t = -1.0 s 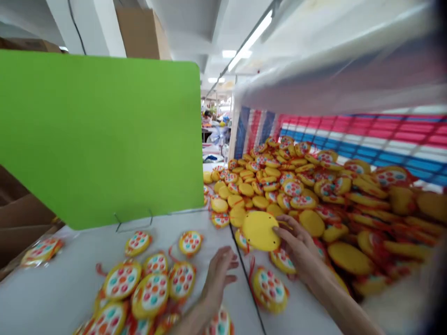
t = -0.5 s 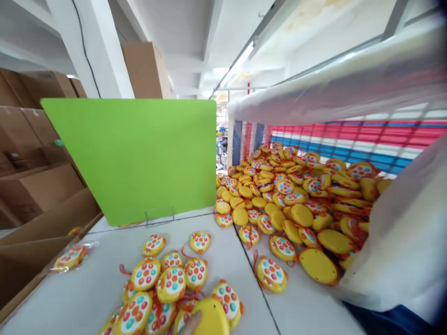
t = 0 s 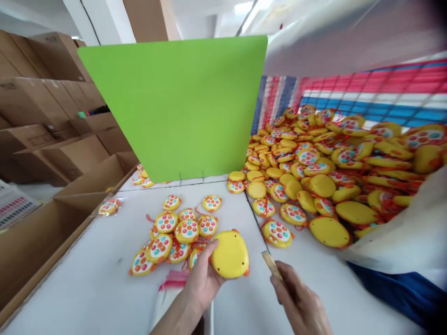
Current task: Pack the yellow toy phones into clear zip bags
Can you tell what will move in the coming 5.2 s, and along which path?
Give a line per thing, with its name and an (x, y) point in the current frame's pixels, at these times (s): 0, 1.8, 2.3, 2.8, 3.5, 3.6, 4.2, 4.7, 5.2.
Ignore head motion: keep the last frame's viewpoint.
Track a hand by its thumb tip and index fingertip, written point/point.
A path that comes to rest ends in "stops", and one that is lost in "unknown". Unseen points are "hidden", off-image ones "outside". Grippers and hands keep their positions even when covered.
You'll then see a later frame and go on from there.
yellow toy phone: (230, 254) (207, 258) (201, 257) (203, 256) (207, 254) (208, 253) (210, 258) (211, 259) (211, 264)
wooden-handled knife: (274, 268) hidden hidden (235, 283) (241, 279) (241, 276) (241, 285) (242, 290) (244, 294)
left hand: (219, 240)/(226, 237) (195, 245)/(200, 243) (192, 245)/(197, 241) (193, 244)/(197, 242) (195, 244)/(200, 238) (198, 243)/(202, 238) (208, 249)/(207, 243) (208, 252)/(204, 241) (207, 258)/(202, 242)

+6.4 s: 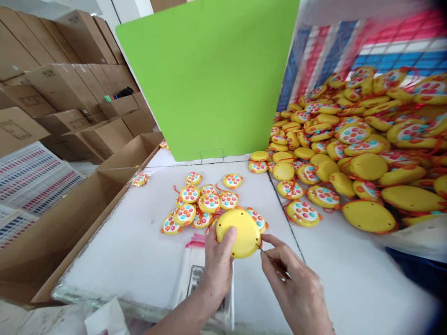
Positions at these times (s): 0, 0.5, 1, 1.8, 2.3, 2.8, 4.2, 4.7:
yellow toy phone: (238, 233) (236, 231) (234, 231) (230, 230) (231, 231) (231, 230) (225, 226) (225, 228)
wooden-handled knife: (275, 263) (269, 264) (266, 256) (256, 255) (260, 253) (261, 254) (248, 244) (247, 250)
left hand: (235, 224)/(230, 215) (235, 225)/(231, 217) (233, 223)/(231, 215) (227, 222)/(226, 218) (230, 222)/(229, 216) (231, 221)/(229, 216) (223, 222)/(217, 214) (223, 224)/(218, 216)
right hand: (264, 255)/(266, 266) (262, 254)/(263, 265) (259, 253)/(260, 263) (255, 250)/(256, 262) (256, 250)/(258, 261) (257, 250)/(260, 261) (246, 245)/(248, 256) (248, 248)/(248, 262)

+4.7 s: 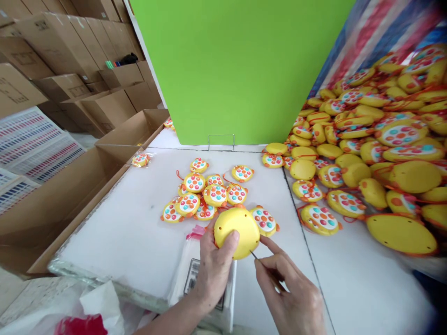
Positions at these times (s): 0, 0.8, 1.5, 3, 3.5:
yellow toy phone: (237, 233) (240, 242) (238, 241) (252, 254) (247, 247)
wooden-handled knife: (273, 276) (284, 271) (292, 286) (317, 298) (317, 298)
left hand: (236, 229)/(228, 215) (240, 235)/(240, 224) (237, 230)/(235, 225) (248, 246)/(246, 241) (241, 243)/(236, 229)
right hand: (263, 261)/(262, 277) (269, 259)/(270, 270) (281, 277)/(280, 281) (263, 252)/(255, 242) (255, 241)/(250, 230)

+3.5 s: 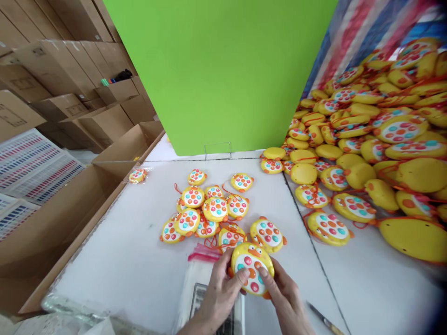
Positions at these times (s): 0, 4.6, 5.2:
yellow toy phone: hidden (272, 165) (235, 254)
left hand: (246, 265)/(240, 247) (156, 216)/(154, 210) (234, 265)/(230, 232)
right hand: (261, 262)/(255, 247) (277, 161)/(280, 164) (252, 255)/(244, 240)

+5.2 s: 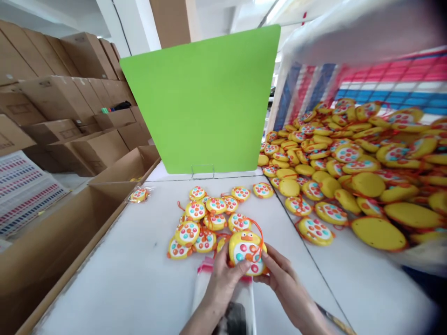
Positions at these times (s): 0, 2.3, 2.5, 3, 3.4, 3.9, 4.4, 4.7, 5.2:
yellow toy phone: (247, 252) (163, 217) (168, 218) (172, 214) stops
yellow toy phone: (263, 190) (263, 190) (263, 190) (263, 190) (261, 191) (257, 209) (234, 262) (245, 280) (269, 296)
left hand: (248, 259)/(239, 236) (164, 212)/(153, 213) (167, 214)/(158, 214) (166, 216)/(163, 217) (166, 216)/(163, 218) (182, 219)/(182, 218) (235, 268)/(220, 239) (243, 270)/(241, 257) (257, 278)/(256, 266)
right hand: (261, 249)/(252, 242) (267, 237)/(266, 236) (269, 211)/(268, 210) (261, 193)/(262, 190) (259, 191)/(261, 192) (265, 215)/(263, 214) (265, 276)/(264, 257) (268, 300)/(264, 280) (282, 307)/(281, 288)

